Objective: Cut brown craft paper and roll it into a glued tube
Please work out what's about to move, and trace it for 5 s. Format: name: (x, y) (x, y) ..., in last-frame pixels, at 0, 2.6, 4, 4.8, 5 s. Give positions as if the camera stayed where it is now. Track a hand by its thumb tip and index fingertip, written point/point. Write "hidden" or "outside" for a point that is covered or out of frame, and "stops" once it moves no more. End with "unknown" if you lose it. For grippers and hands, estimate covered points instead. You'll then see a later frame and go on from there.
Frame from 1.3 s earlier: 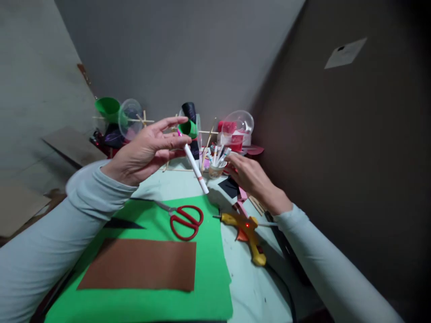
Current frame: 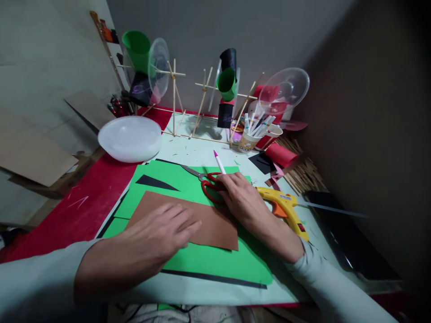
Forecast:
white dual-tip marker with pink and orange tips: (221, 166) (189, 210) (197, 190) (190, 207) (193, 194)
small white marker cap: hidden (208, 214) (214, 189) (207, 205) (209, 190)
right hand: (224, 188)/(216, 186) (171, 206)/(178, 209) (195, 182)/(203, 191) (170, 202)/(181, 208) (184, 188)/(196, 199)

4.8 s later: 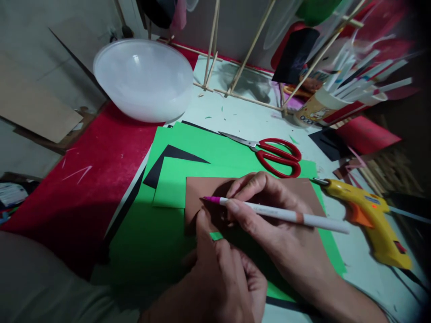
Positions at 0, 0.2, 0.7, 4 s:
white dual-tip marker with pink and orange tips: (268, 212) (267, 187) (292, 182) (288, 198)
small white marker cap: (327, 223) (319, 189) (356, 191) (364, 218)
brown craft paper strip: (251, 205) (237, 204) (250, 212) (250, 212)
left hand: (234, 258)/(230, 266) (245, 272)/(228, 265) (258, 248)/(279, 238) unknown
right hand: (225, 197)/(241, 207) (251, 176)/(268, 196) (297, 163)/(294, 181) (266, 186)/(266, 193)

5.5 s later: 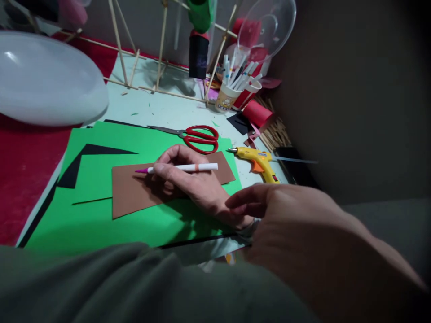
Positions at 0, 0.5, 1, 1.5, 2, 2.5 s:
white dual-tip marker with pink and orange tips: (174, 169) (174, 169) (185, 166) (178, 171) (190, 153) (180, 166)
small white marker cap: (209, 167) (207, 167) (217, 167) (206, 173) (214, 153) (206, 165)
brown craft paper strip: (172, 185) (172, 185) (172, 185) (181, 177) (185, 169) (189, 166)
right hand: (152, 160)/(163, 169) (145, 171)/(166, 170) (161, 157)/(172, 165) (151, 164)/(160, 169) (168, 148)/(177, 155) (156, 164)/(164, 167)

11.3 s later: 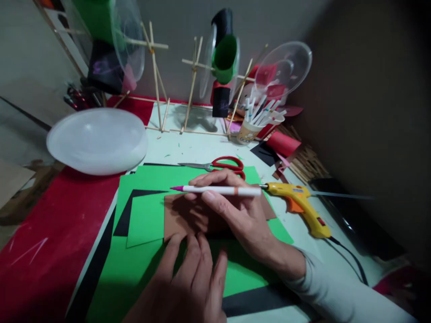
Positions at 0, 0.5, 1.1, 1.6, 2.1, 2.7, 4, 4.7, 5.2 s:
white dual-tip marker with pink and orange tips: (213, 190) (233, 205) (179, 189) (138, 169) (173, 194) (190, 247) (188, 241) stops
small white marker cap: (250, 191) (290, 212) (221, 214) (208, 243) (240, 187) (235, 180) (210, 197) (208, 199) (207, 200)
left hand: (220, 283)/(220, 252) (215, 205)/(214, 214) (199, 181)/(186, 183) (149, 148)/(147, 161) (169, 172)/(180, 191) (208, 216)/(205, 247) (206, 210)/(207, 238) (204, 210)/(201, 237) (205, 213)/(201, 239)
right hand: (202, 191)/(198, 186) (216, 207)/(214, 207) (207, 215)/(214, 248) (206, 239)/(210, 262) (226, 181)/(227, 190) (240, 174)/(233, 181) (211, 190)/(206, 195) stops

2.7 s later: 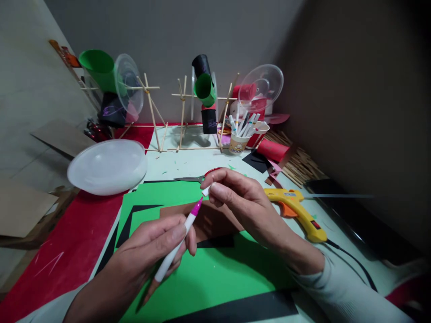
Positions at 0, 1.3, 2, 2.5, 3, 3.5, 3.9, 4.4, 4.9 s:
white dual-tip marker with pink and orange tips: (172, 251) (173, 247) (171, 246) (171, 248) (170, 247) (184, 159) (198, 130) (198, 134) (192, 134)
small white marker cap: (207, 190) (194, 207) (190, 208) (191, 209) (199, 201) (249, 167) (289, 168) (288, 159) (285, 159)
left hand: (188, 223)/(189, 252) (189, 218)/(187, 243) (188, 219)/(183, 242) (189, 221)/(184, 244) (187, 220)/(182, 244) (192, 146)/(191, 157) (197, 108)/(205, 121) (198, 118)/(205, 129) (186, 120)/(202, 126)
right hand: (210, 185)/(205, 191) (193, 200)/(191, 205) (190, 202)/(192, 207) (191, 201)/(192, 207) (203, 188)/(201, 195) (246, 167)/(242, 167) (278, 170)/(285, 168) (274, 161)/(282, 159) (291, 147)/(283, 163)

